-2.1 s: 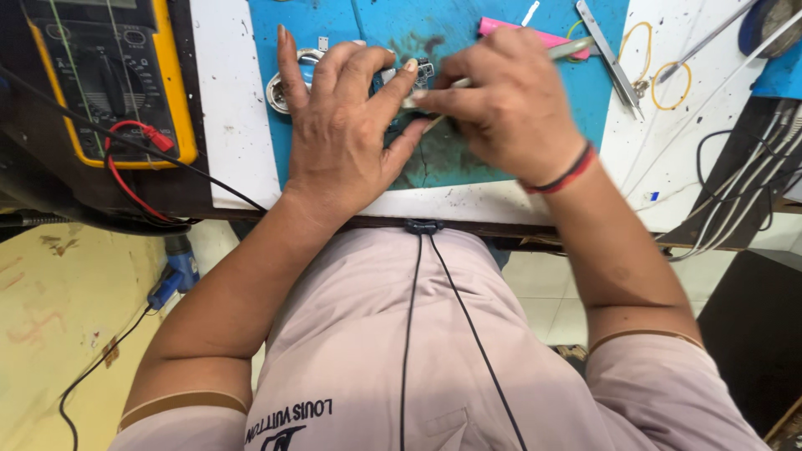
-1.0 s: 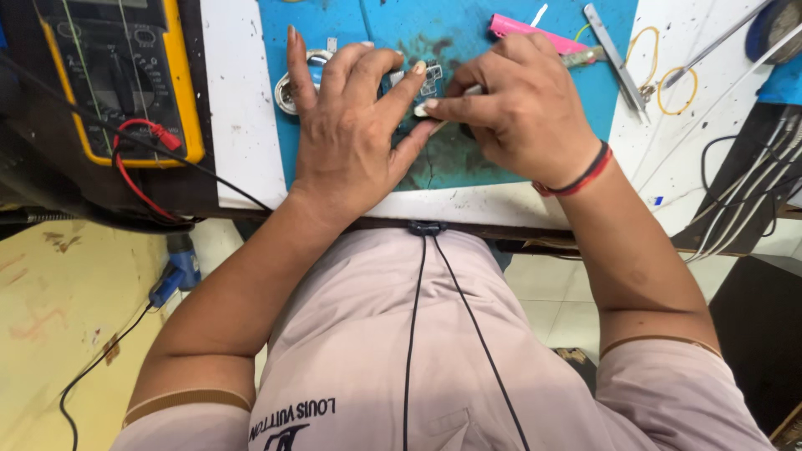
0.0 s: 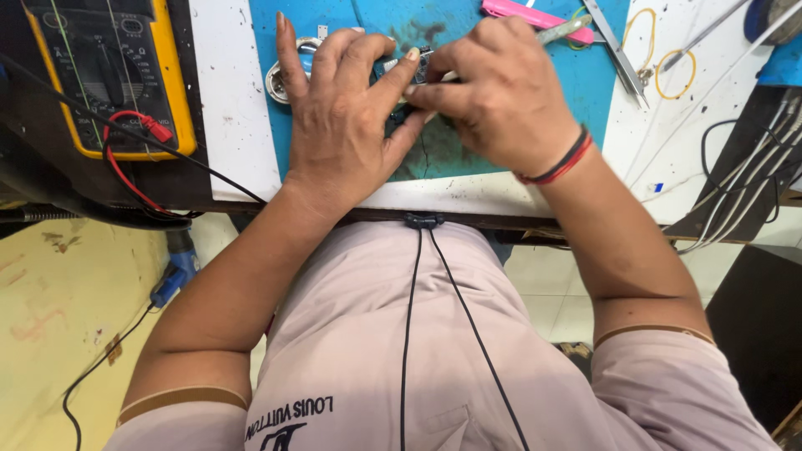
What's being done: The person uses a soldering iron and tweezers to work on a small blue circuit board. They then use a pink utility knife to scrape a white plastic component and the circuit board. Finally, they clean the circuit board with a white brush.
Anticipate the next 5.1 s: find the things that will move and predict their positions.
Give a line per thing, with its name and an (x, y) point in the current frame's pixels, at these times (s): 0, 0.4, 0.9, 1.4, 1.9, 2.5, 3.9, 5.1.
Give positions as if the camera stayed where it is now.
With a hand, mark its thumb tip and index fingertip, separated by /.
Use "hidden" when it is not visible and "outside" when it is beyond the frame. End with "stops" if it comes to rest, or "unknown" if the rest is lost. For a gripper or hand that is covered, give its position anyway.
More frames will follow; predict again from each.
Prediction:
white and grey toothbrush: (495, 60) (534, 76) (458, 71) (437, 84) (428, 70) (425, 78) (428, 82) (429, 71)
right hand: (459, 95)/(426, 94) (496, 90)/(467, 81) (484, 85)/(469, 71) (457, 105)/(436, 79) (450, 104)/(432, 76) (442, 107)/(430, 83) (441, 105)/(429, 83) (445, 102)/(435, 81)

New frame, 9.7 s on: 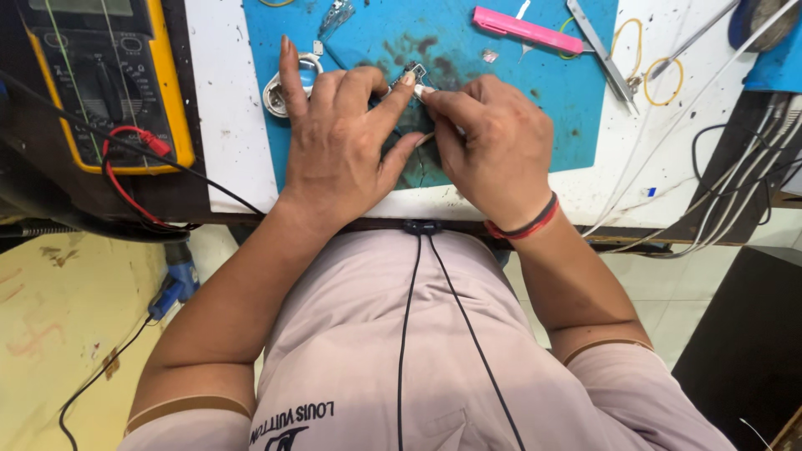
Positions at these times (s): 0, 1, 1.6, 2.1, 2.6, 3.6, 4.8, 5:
white and grey toothbrush: (422, 91) (418, 90) (418, 106) (412, 101) (412, 99) (419, 95) (435, 125) (524, 57)
right hand: (436, 116)/(429, 101) (433, 117)/(426, 101) (435, 122)/(426, 108) (436, 121)/(422, 100) (438, 118)/(426, 97) (445, 115)/(428, 92) (462, 134)/(447, 122) (547, 87)/(531, 75)

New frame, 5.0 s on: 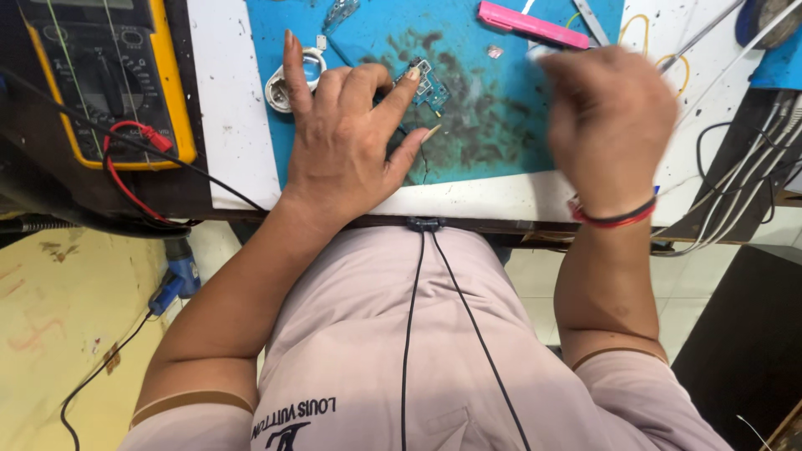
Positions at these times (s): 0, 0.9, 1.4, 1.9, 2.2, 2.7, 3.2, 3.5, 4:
white and grey toothbrush: (541, 54) (616, 104) stops
metal tweezers: (594, 25) (600, 33) (708, 41) (532, 100) (516, 101) (558, 109) (544, 111) (527, 105) (524, 108)
left hand: (416, 138)/(409, 85) (416, 138)/(406, 84) (420, 138)/(408, 84) (433, 153)/(427, 124) (424, 148)/(415, 145) (430, 154)/(418, 151) (434, 149)/(406, 142) (422, 133)/(415, 102) (419, 132)/(415, 107)
right hand: (560, 84)/(544, 72) (625, 76)/(633, 46) (723, 18)/outside (503, 122)/(507, 104) (475, 132)/(492, 101) (515, 114)/(534, 106) (509, 106)/(524, 101) (488, 97)/(513, 87) (478, 99)/(503, 91)

